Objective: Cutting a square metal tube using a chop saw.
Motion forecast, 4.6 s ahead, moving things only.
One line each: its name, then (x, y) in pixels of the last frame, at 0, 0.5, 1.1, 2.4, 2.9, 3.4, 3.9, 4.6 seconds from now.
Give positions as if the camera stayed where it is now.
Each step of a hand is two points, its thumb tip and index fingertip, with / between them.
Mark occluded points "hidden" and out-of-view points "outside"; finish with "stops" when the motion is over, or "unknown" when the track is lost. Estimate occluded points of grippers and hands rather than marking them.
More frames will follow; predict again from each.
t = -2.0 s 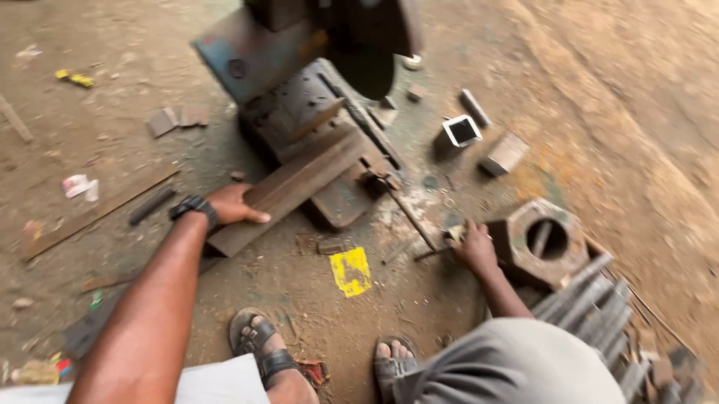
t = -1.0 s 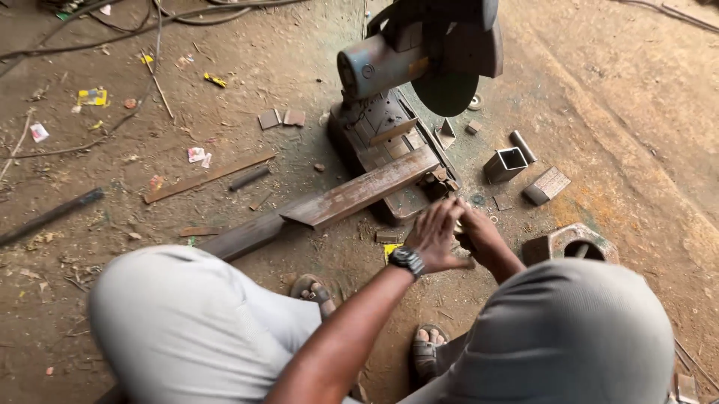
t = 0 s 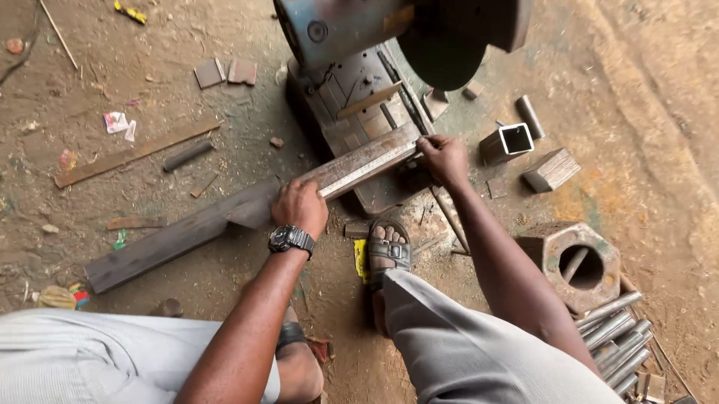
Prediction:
right hand: (421, 143)/(422, 143) (416, 157)/(420, 155) (436, 163)/(437, 156) (408, 170)/(406, 166) (402, 166)/(402, 164) (404, 177)/(405, 183) (399, 172)/(398, 169) (410, 175)/(409, 168)

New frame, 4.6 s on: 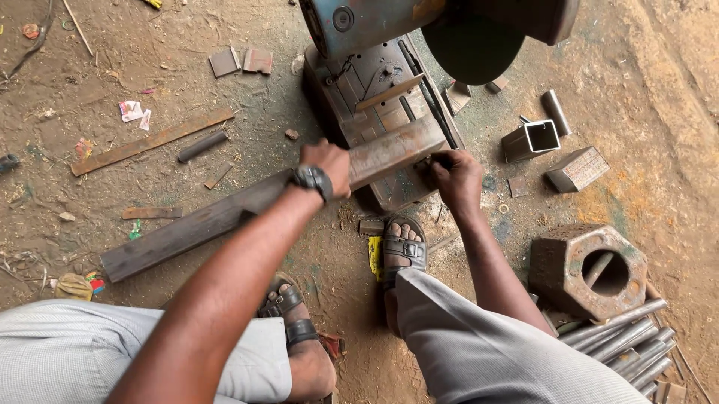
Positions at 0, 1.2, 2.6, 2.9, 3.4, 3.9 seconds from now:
rusty square metal tube: (357, 164) (345, 152) (377, 153) (376, 154) (379, 157) (398, 163)
tape measure: hidden hidden hidden (415, 175) (556, 219) (584, 129)
left hand: (345, 191)/(329, 168) (333, 170)/(325, 140) (363, 180)/(353, 150) (417, 179)/(398, 148) (365, 198)/(353, 136) (383, 202)/(364, 160)
right hand: (436, 164)/(435, 157) (411, 136)/(411, 135) (525, 215)/(529, 209) (524, 214)/(525, 214) (536, 218)/(553, 219) (458, 177)/(485, 157)

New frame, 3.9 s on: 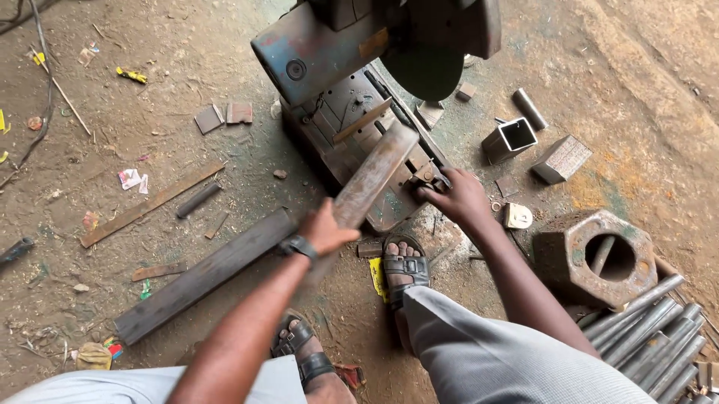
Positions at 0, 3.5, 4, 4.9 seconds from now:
rusty square metal tube: (359, 196) hidden (364, 79) (392, 147)
chop saw with blue motor: (376, 45) outside outside (375, 15)
left hand: (356, 235)/(330, 201) (336, 100)/(314, 97) outside (404, 187)/(361, 165)
right hand: (416, 194)/(437, 168) outside outside (407, 11)/(411, 6)

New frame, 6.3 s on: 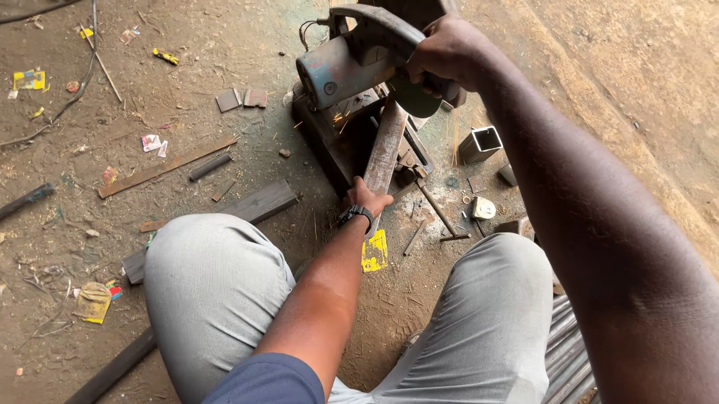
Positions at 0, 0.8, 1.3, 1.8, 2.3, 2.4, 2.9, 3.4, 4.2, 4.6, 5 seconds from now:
chop saw with blue motor: (382, 61) (378, 68) (379, 70) (382, 71) (389, 70) (391, 69) (392, 68) (394, 68) (396, 75) (404, 78) (405, 81)
right hand: (417, 78)/(420, 58) (416, 85)/(422, 49) (417, 90)/(419, 67) (420, 92)/(422, 60) (427, 99)/(427, 76) (429, 99)/(426, 80) (430, 101)/(428, 82) (432, 107)/(429, 91) (423, 108)/(421, 89) (427, 114)/(426, 90) (427, 119)/(428, 92)

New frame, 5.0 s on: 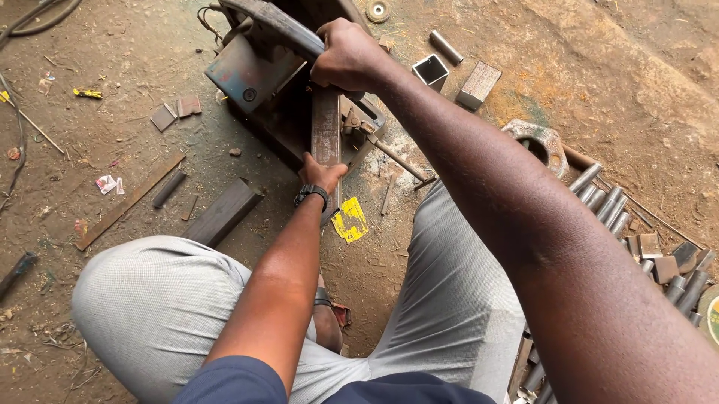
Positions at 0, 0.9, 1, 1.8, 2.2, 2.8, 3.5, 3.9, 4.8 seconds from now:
chop saw with blue motor: (290, 45) (285, 50) (285, 50) (288, 50) (284, 55) (285, 55) (287, 57) (286, 57) (287, 66)
right hand: (327, 76)/(322, 47) (331, 85)/(323, 58) (331, 87)/(323, 60) (337, 95)/(334, 57) (338, 99)/(334, 61) (340, 102)/(338, 62) (342, 106)/(343, 67) (341, 107)/(341, 67) (344, 117)/(345, 76)

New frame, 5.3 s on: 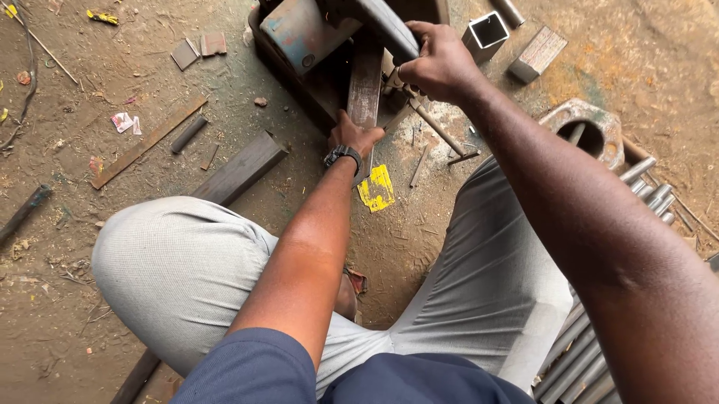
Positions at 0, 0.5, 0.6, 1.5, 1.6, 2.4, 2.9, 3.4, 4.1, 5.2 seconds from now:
chop saw with blue motor: (351, 20) (351, 23) (353, 23) (351, 25) (351, 26) (353, 26) (356, 23) outside outside (353, 2)
right hand: (409, 73)/(412, 26) (410, 80)/(412, 33) (409, 80)/(411, 35) (406, 85)/(406, 41) (407, 85)/(407, 41) (408, 85)/(409, 42) (408, 87)/(413, 45) (407, 80)/(416, 35) (410, 77)/(419, 31) (410, 91)/(413, 53)

